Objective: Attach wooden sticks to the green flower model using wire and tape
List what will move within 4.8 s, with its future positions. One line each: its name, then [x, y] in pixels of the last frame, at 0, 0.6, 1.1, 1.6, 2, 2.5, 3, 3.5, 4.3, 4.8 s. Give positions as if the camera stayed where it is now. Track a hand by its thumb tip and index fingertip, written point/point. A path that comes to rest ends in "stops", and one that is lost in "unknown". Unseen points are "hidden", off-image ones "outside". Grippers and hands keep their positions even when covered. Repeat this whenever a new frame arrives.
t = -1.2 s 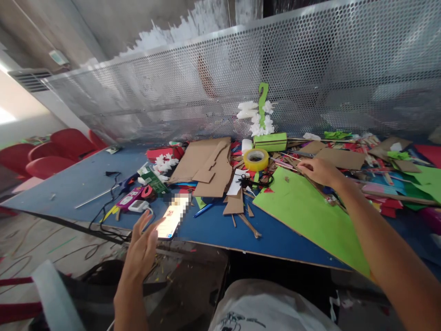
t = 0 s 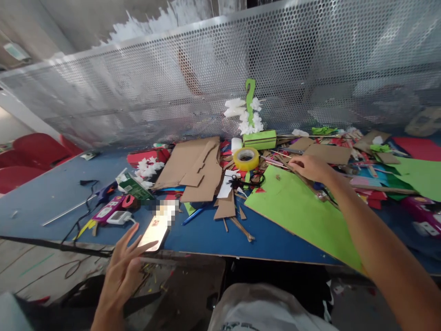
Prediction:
wide brown cardboard panel: [207, 180] [207, 180] [206, 176] [219, 175] [229, 179] [272, 208] [257, 184] stops
narrow jagged cardboard strip: [198, 164] [198, 164] [198, 164] [198, 164] [193, 164] [203, 163] [261, 170] [267, 187] stops
left hand: [138, 254]/[156, 242] [174, 227]/[177, 217] [193, 200]/[196, 182] [212, 202]/[215, 187] [190, 189]/[194, 174] [197, 186]/[202, 175] [247, 209]/[256, 196] [271, 236]/[276, 212] [137, 255]/[140, 240] [148, 256]/[151, 238]
right hand: [291, 164]/[289, 167] [289, 173]/[286, 171] [286, 171]/[284, 172] [230, 159]/[234, 152] [240, 172]/[237, 156] [289, 209]/[277, 190] [281, 189]/[276, 165] [266, 174]/[270, 155] [265, 170]/[268, 153] [265, 169]/[267, 153]

